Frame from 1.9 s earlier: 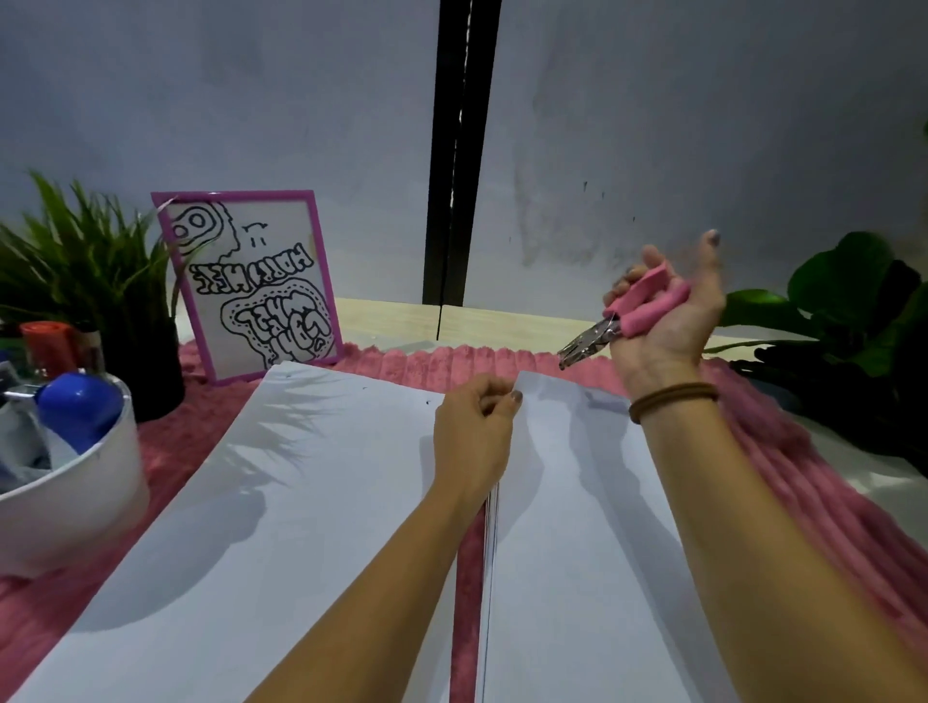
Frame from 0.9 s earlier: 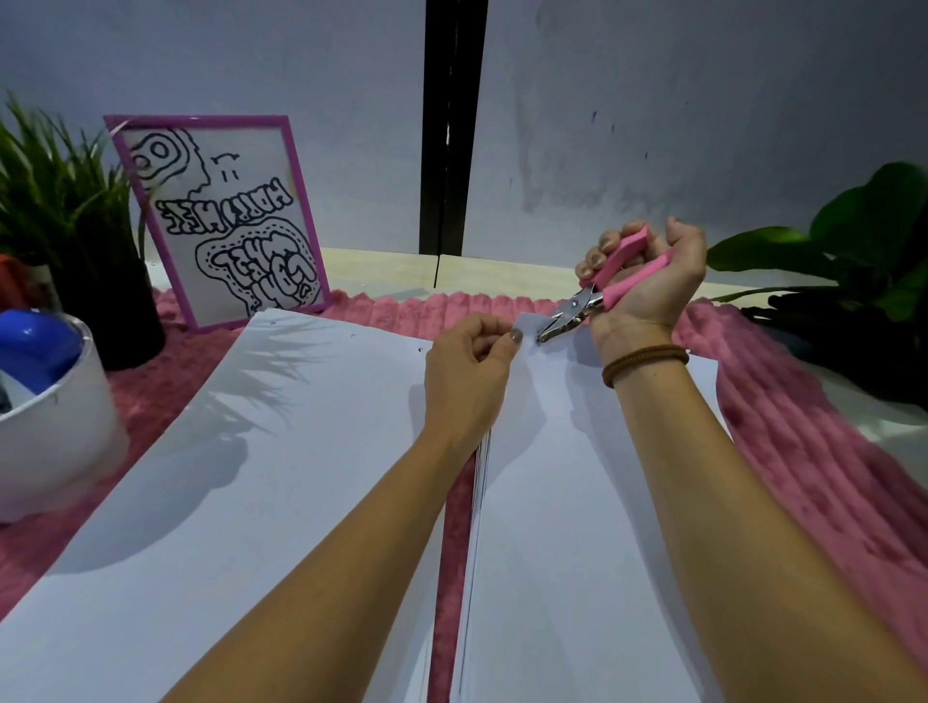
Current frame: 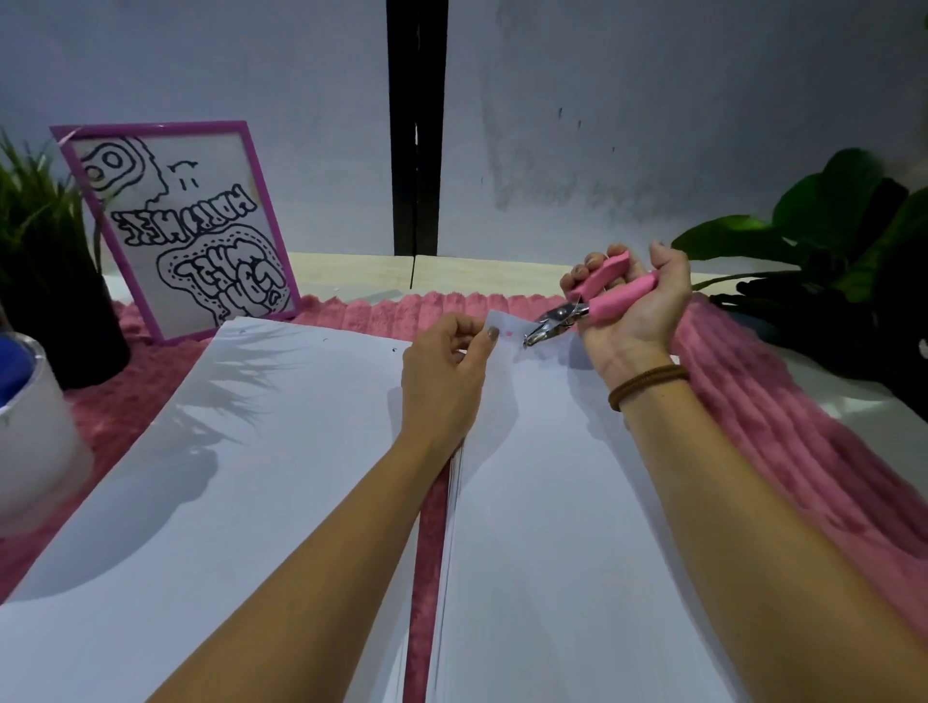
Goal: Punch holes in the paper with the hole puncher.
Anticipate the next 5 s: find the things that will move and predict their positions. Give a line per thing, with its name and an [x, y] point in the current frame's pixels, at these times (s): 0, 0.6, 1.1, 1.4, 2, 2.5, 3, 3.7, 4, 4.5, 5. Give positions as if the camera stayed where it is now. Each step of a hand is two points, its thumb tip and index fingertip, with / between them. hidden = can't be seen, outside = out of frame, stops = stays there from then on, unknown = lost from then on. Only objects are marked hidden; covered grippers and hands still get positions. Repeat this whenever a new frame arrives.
pink-handled hole puncher: [587, 303] [640, 311] [642, 312] [641, 314] [700, 334] [707, 338] [708, 338] [717, 330] [712, 325] [711, 317] [717, 324]
blank white paper sheet: [554, 475] [565, 489] [570, 490] [574, 491] [582, 496] [581, 498] [586, 498] [586, 497] [585, 497] [577, 489] [581, 497]
left hand: [490, 325]/[488, 332] [487, 326]/[491, 331] [502, 338]/[493, 333] [503, 357]/[512, 332] [508, 358]/[503, 326] [509, 358]/[501, 327] [521, 364]/[533, 343] [527, 372]/[534, 342] [576, 319]/[574, 289] [650, 328]/[636, 329] [653, 342]/[643, 335]
right hand: [644, 242]/[610, 251] [690, 250]/[664, 260] [690, 255]/[671, 265] [697, 247]/[662, 260] [764, 275]/[728, 284] [769, 281]/[742, 292] [763, 288]/[747, 297] [790, 269]/[744, 275] [785, 265]/[741, 272] [786, 256]/[742, 261] [787, 265]/[745, 267]

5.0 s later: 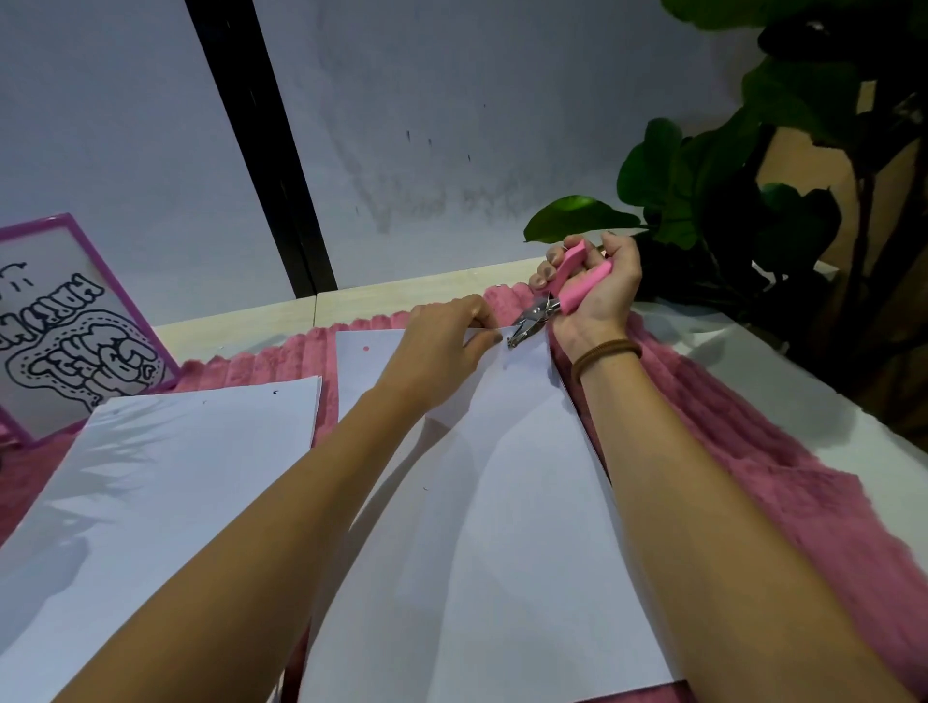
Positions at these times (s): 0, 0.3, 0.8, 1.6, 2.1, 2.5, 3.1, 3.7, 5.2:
pink-handled hole puncher: [557, 299] [544, 290] [542, 283] [614, 316] [728, 212] [559, 154] hidden hidden [420, 354]
blank white paper sheet: [471, 484] [469, 479] [467, 477] [472, 378] [478, 161] [183, 207] [204, 539] [217, 534] [160, 560]
blank white paper sheet: hidden hidden hidden [432, 661] [432, 661] [432, 661] [432, 661] [432, 661] [404, 472]
left hand: [501, 328]/[494, 324] [488, 324]/[488, 318] [492, 320]/[488, 313] [375, 186]/[288, 120] [304, 247]/[318, 228] outside outside/[33, 506] [28, 554]/[50, 528] [357, 380]/[330, 340]
right hand: [596, 235]/[562, 245] [579, 224]/[550, 232] [566, 215]/[542, 216] [540, 269]/[561, 279] [676, 47]/[664, 81] [448, 46]/[465, 33] [306, 439]/[295, 432] [288, 409]/[297, 429] [404, 364]/[403, 364]

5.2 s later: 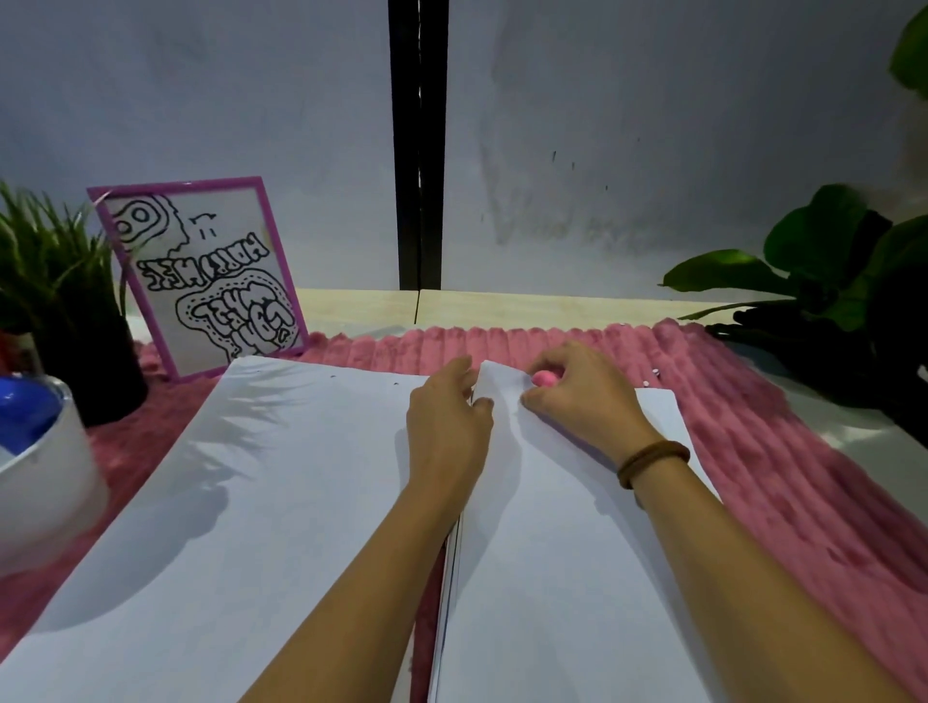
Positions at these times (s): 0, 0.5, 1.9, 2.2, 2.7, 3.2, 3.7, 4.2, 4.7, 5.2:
pink-handled hole puncher: [545, 380] [547, 362] [549, 307] [545, 309] [549, 309] [545, 316] [545, 322] [545, 325] [553, 335] [556, 331]
blank white paper sheet: [568, 515] [570, 525] [534, 510] [533, 516] [532, 515] [529, 516] [532, 520] [533, 523] [548, 520] [566, 529]
left hand: [484, 392]/[463, 346] [490, 369]/[480, 354] [476, 368]/[481, 363] [479, 366]/[483, 369] [477, 362]/[482, 354] [484, 358]/[486, 361] [483, 363]/[484, 366] [482, 366]/[484, 368] [487, 366]/[486, 374] [495, 362]/[493, 359]
right hand: [527, 386]/[525, 385] [515, 361]/[510, 345] [576, 262]/[571, 250] [570, 263]/[562, 251] [574, 268]/[569, 253] [602, 224]/[548, 255] [588, 241]/[554, 266] [577, 256]/[555, 273] [594, 273]/[569, 285] [589, 268]/[571, 284]

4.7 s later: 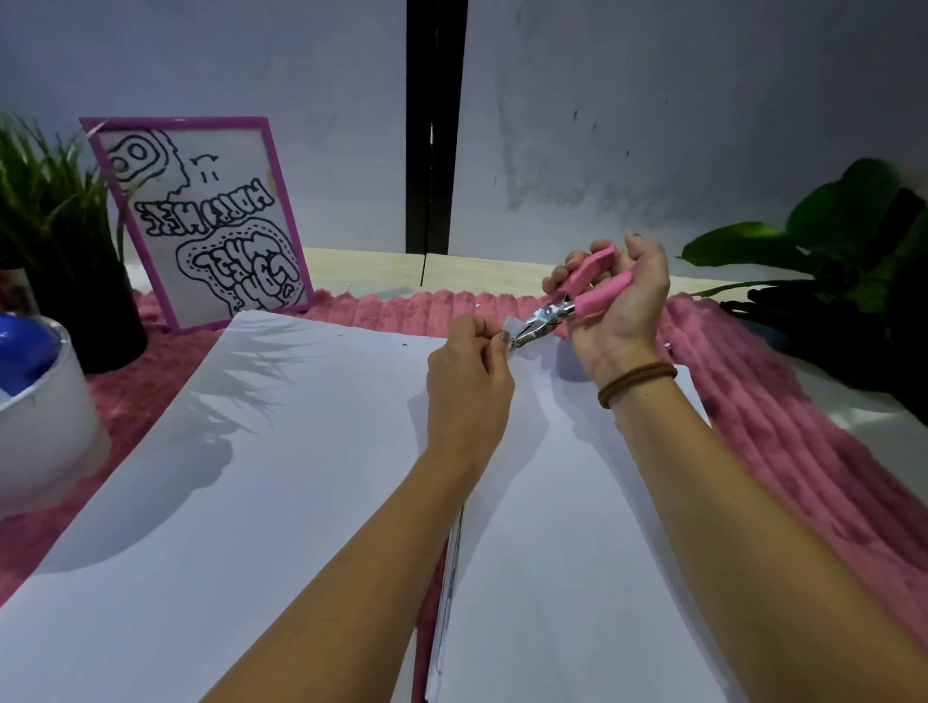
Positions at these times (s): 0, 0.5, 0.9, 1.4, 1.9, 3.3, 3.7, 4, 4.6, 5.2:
pink-handled hole puncher: [568, 302] [572, 298] [638, 310] [657, 311] [653, 306] [683, 327] [729, 344] [726, 343] [725, 347] [731, 340]
blank white paper sheet: [566, 484] [567, 490] [570, 489] [570, 490] [571, 487] [584, 507] [586, 510] [585, 511] [586, 511] [561, 508]
left hand: [499, 331]/[498, 339] [509, 326]/[506, 324] [490, 324]/[496, 324] [492, 323]/[496, 321] [492, 321]/[491, 320] [529, 349]/[536, 335] [533, 350]/[541, 340] [534, 350]/[543, 335] [532, 350]/[541, 332] [526, 351]/[523, 325]
right hand: [616, 238]/[590, 250] [611, 232]/[591, 250] [671, 242]/[648, 257] [697, 243]/[672, 257] [692, 244]/[673, 259] [725, 274]/[710, 277] [779, 294]/[761, 299] [772, 293]/[756, 299] [774, 302]/[764, 313] [780, 272]/[748, 280]

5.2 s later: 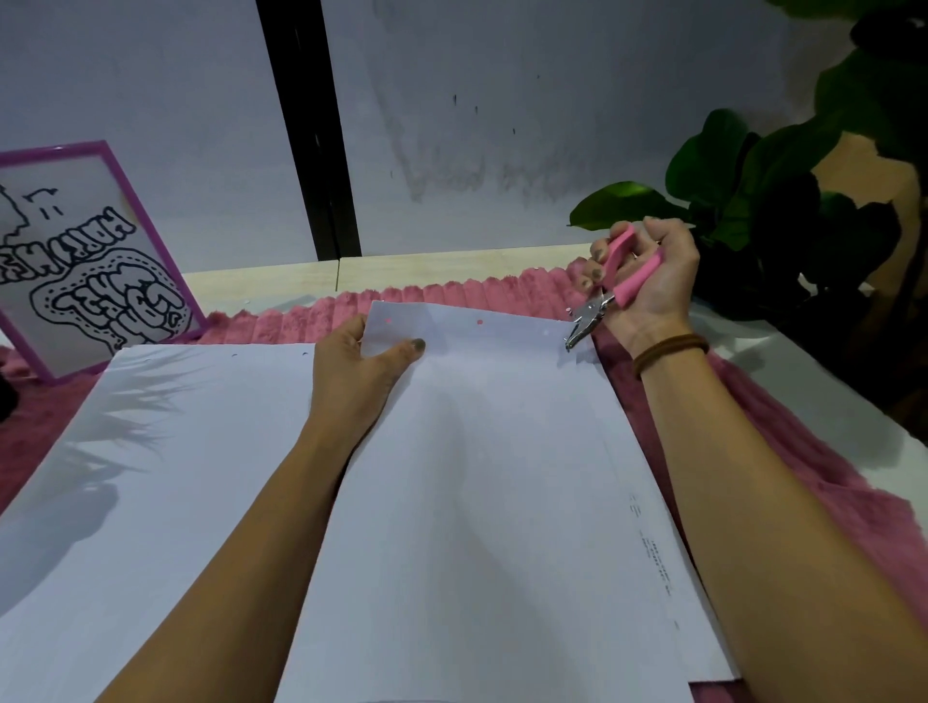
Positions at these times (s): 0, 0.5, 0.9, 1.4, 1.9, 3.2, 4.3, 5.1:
pink-handled hole puncher: [609, 294] [655, 371] [687, 316] [762, 295] [428, 416] [315, 398] [470, 315] [474, 268]
blank white paper sheet: [476, 481] [494, 424] [494, 299] [524, 208] [64, 532] [154, 547] [142, 504] [142, 504]
white paper sheet with red writing: hidden [515, 672] [515, 672] [515, 672] [515, 672] [515, 672] [449, 433] [410, 464]
left hand: [420, 338]/[412, 313] [398, 300]/[389, 281] [416, 330]/[377, 264] [372, 251]/[367, 196] outside/[17, 381] [51, 496]/[67, 463] [405, 363]/[381, 324] [391, 357]/[396, 323]
right hand: [638, 225]/[612, 236] [571, 323]/[577, 328] [610, 237]/[625, 267] [691, 169]/[728, 228] [348, 368]/[356, 363] [314, 406]/[332, 393] [456, 324]/[461, 335] [448, 198]/[463, 165]

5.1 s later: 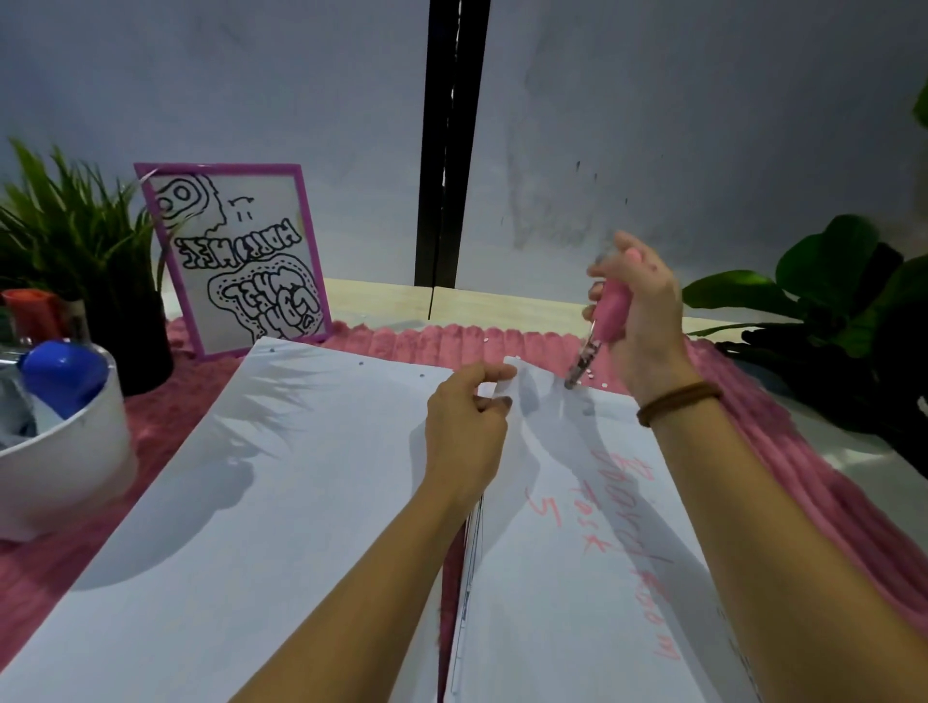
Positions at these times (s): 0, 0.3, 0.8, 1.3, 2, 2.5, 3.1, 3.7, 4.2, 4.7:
pink-handled hole puncher: [600, 330] [574, 317] [574, 333] [576, 338] [641, 360] [650, 361] [653, 362] [651, 366] [665, 374] [722, 385]
white paper sheet with red writing: [580, 522] [565, 512] [573, 515] [572, 518] [619, 533] [646, 543] [643, 544] [643, 547] [685, 566] [710, 572]
left hand: [503, 398]/[515, 368] [502, 402]/[513, 370] [505, 395]/[511, 365] [506, 397]/[523, 367] [507, 401]/[519, 369] [512, 403]/[522, 371] [509, 401]/[519, 369] [509, 400]/[522, 374] [523, 408]/[532, 371] [526, 409]/[525, 371]
right hand: [594, 264]/[607, 235] [619, 251]/[581, 245] [610, 268]/[585, 271] [604, 286]/[602, 292] [679, 302]/[660, 312] [688, 305]/[672, 313] [688, 307]/[675, 317] [685, 316]/[683, 323] [710, 319]/[690, 326] [770, 339]/[753, 344]

